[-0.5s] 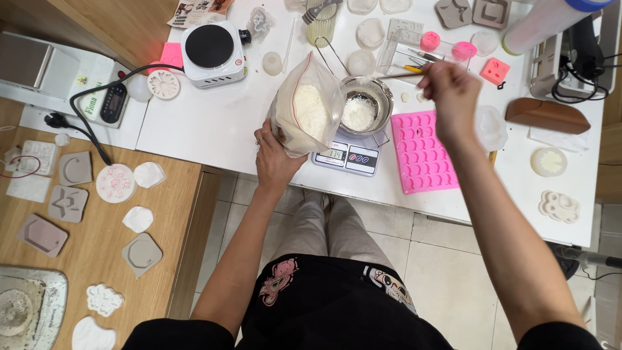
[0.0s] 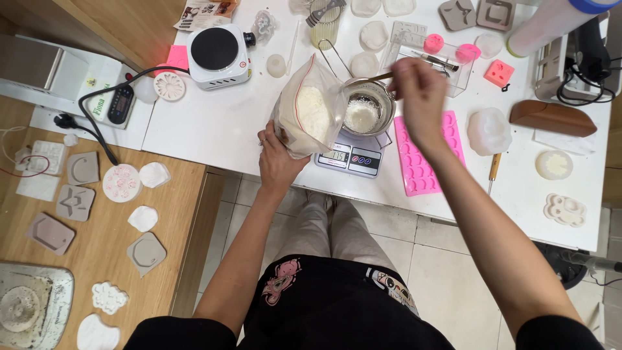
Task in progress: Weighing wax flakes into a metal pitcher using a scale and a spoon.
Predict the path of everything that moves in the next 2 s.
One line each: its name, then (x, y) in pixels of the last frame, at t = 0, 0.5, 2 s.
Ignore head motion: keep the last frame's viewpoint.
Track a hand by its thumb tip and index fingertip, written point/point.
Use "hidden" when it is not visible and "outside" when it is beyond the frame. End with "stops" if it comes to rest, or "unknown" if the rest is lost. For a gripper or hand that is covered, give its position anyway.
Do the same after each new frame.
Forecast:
long thin spoon: (370, 79) (332, 104) (394, 93)
right hand: (401, 62)/(391, 66) (359, 84)/(349, 90) (416, 95)/(408, 92)

